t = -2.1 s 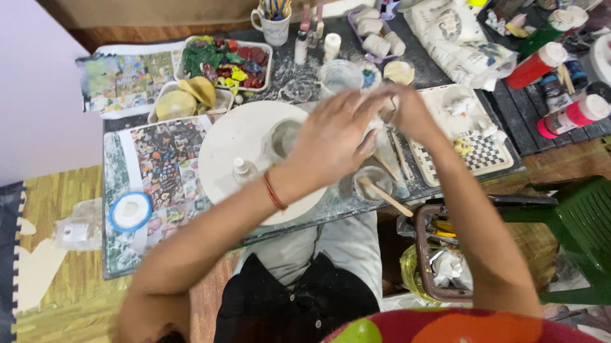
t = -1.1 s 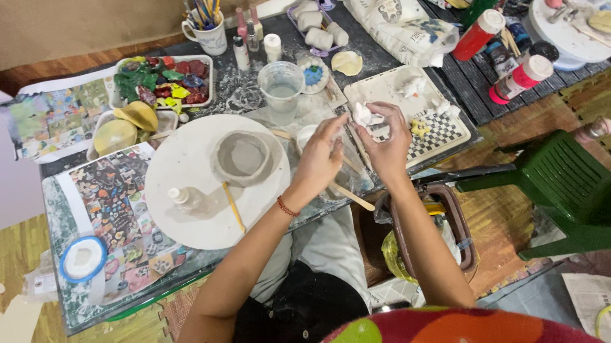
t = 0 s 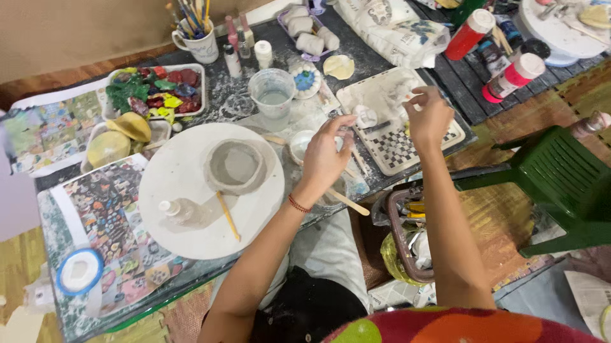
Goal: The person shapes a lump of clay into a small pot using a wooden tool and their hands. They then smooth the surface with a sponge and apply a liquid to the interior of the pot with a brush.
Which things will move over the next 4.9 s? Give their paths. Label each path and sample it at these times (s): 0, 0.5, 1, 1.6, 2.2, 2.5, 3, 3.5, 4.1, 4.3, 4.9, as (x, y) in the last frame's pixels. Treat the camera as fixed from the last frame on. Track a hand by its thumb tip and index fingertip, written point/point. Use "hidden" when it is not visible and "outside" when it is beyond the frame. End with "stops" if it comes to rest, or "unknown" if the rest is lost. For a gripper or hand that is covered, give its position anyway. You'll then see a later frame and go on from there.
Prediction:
small clear spray bottle: (180, 212) (180, 212) (180, 212) (180, 212) (180, 212) (180, 212) (180, 212) (180, 212) (102, 221) (109, 215) (108, 210)
left hand: (351, 140)/(354, 119) (299, 198)/(298, 172) (267, 216)/(266, 197) (277, 223)/(278, 201) (284, 220)/(282, 200) (283, 221)/(282, 202) (271, 228)/(272, 209) (219, 236)/(178, 233) (135, 222)/(93, 217) (134, 213)/(92, 203) (95, 181)/(46, 170)
right hand: (405, 105)/(416, 94) (316, 180)/(321, 164) (320, 192)/(326, 185) (320, 197)/(324, 192) (317, 202)/(322, 196) (325, 201)/(329, 195) (325, 201)/(332, 196) (322, 202)/(326, 199) (258, 202)/(263, 195) (222, 214)/(221, 196) (186, 195)/(186, 189)

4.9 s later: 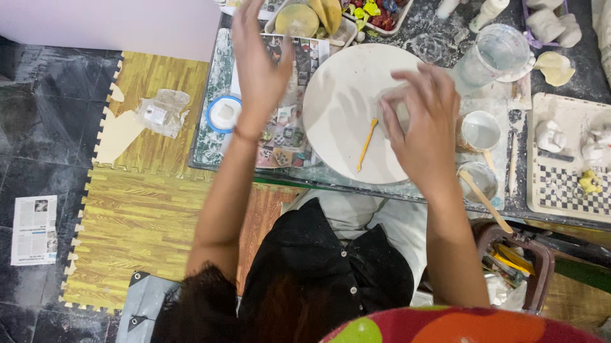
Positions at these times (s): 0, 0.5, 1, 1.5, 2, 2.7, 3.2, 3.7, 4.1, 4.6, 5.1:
round yellow sponge: (296, 21) (296, 21) (299, 4) (431, 33) (536, 89) (508, 34) (489, 42) (536, 36) (529, 37) (515, 44) (514, 43)
left hand: (286, 45)/(263, 9) (295, 28)/outside (304, 4)/outside (413, 27)/outside (481, 90)/(484, 74) (404, 86)/(400, 43) (385, 103)/(380, 66) (386, 110)/(382, 74) (383, 111)/(379, 76) (381, 111)/(374, 78) (404, 141)/(384, 81)
right hand: (384, 110)/(390, 105) (359, 71)/(367, 64) (346, 75)/(352, 66) (423, 55)/(429, 41) (490, 120)/(495, 83) (501, 35)/(503, 17) (490, 51)/(498, 29) (522, 31)/(533, 20) (517, 33)/(519, 27) (507, 39)/(506, 36) (507, 35)/(510, 33)

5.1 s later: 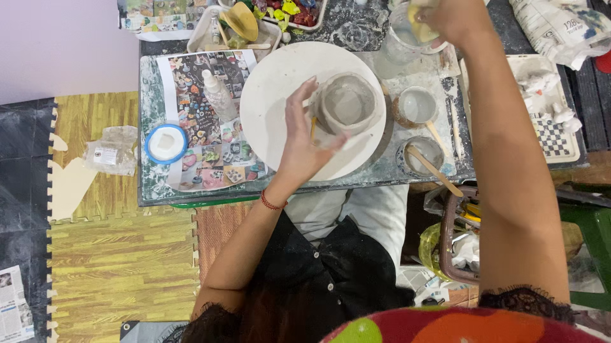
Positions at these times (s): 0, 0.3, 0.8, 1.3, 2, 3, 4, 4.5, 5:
round yellow sponge: (423, 21) (426, 21) (424, 96) (386, 108) (400, 132) (364, 158) (356, 146) (323, 119) (380, 135)
gray clay pot: (347, 103) (349, 105) (353, 108) (354, 113) (355, 118) (327, 114) stops
left hand: (345, 135)/(309, 81) (363, 144)/(330, 71) (355, 148)/(334, 65) (355, 148)/(329, 65) (344, 152)/(330, 67) (326, 153)/(299, 86) (283, 131)/(298, 100) stops
right hand: (422, 13)/(424, 11) outside (423, 96)/(423, 80) (383, 106)/(399, 93) (403, 136)/(406, 121) (360, 169)/(370, 145) (383, 165)/(347, 152) (342, 150)/(320, 130) (414, 141)/(371, 147)

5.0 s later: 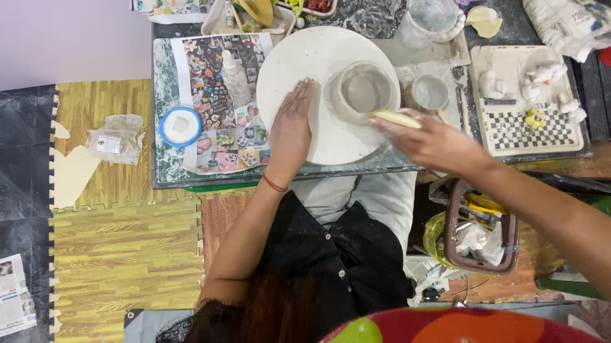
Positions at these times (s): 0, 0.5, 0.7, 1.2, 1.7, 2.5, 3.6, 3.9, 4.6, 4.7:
round yellow sponge: (395, 119) outside outside outside outside (330, 50) (352, 75) (438, 77) (345, 25) (359, 27)
left hand: (301, 113)/(309, 83) (312, 124)/(314, 97) (315, 127)/(315, 100) (316, 128)/(317, 101) (305, 118)/(317, 103) (317, 114)/(302, 88) (308, 112)/(300, 85) (308, 112)/(300, 84) (299, 99)/(297, 74) (298, 97)/(297, 72)
right hand: (430, 126)/(385, 131) outside outside outside outside (327, 93)/(313, 74) (370, 107)/(340, 92) (473, 91)/(410, 90) (365, 31)/(344, 26) (375, 34)/(357, 26)

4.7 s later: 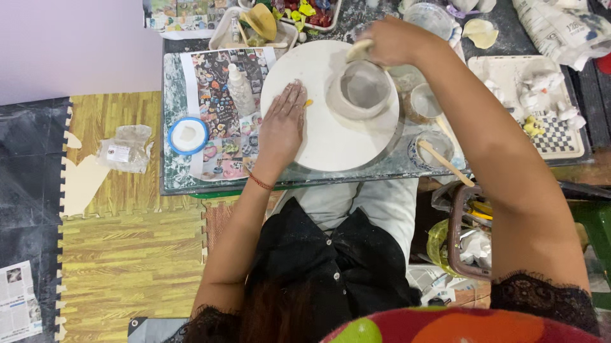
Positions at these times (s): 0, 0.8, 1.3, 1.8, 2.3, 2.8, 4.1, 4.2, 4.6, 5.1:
round yellow sponge: (359, 50) (382, 126) (366, 116) (339, 139) (409, 102) (352, 149) (428, 82) (408, 59) (338, 73) (392, 87)
left hand: (302, 111)/(302, 89) (299, 117)/(299, 92) (305, 135)/(301, 111) (287, 119)/(284, 97) (287, 106)/(289, 87) (294, 110)/(285, 85) (288, 106)/(298, 87) (295, 101)/(305, 83) (306, 91)/(318, 75) (304, 93)/(317, 77)
right hand: (374, 55)/(357, 49) (376, 135)/(377, 121) (366, 138)/(365, 102) (362, 150)/(340, 131) (426, 114)/(418, 97) (351, 162)/(344, 141) (444, 90)/(405, 96) (424, 74)/(393, 68) (350, 73)/(339, 68) (394, 86)/(392, 84)

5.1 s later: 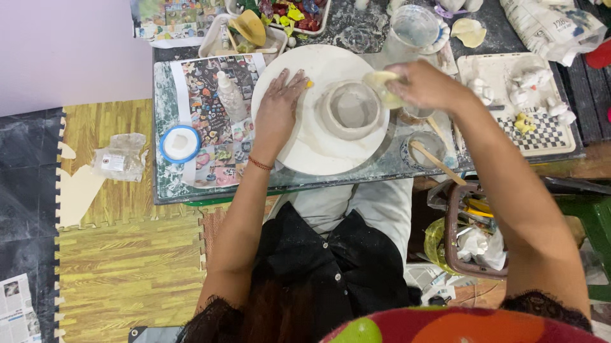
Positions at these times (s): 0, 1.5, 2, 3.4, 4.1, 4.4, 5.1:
round yellow sponge: (383, 88) (386, 83) (333, 122) (315, 87) (347, 144) (360, 92) (329, 139)
gray clay pot: (350, 109) (317, 85) (288, 115) (305, 136) stops
thin yellow sculpting tool: (309, 85) (290, 117) hidden (383, 155) (369, 184) (363, 198) (287, 109)
left hand: (295, 98)/(307, 81) (289, 148)/(288, 119) (344, 184)/(356, 157) (363, 171)/(375, 149) (381, 171)/(383, 159) (335, 198)/(360, 189) (282, 127)/(280, 107)
right hand: (384, 86)/(382, 84) (393, 74)/(394, 62) (342, 116)/(335, 104) (327, 114)/(302, 104) (366, 154)/(344, 139) (369, 109)/(350, 83) (336, 163)/(318, 147)

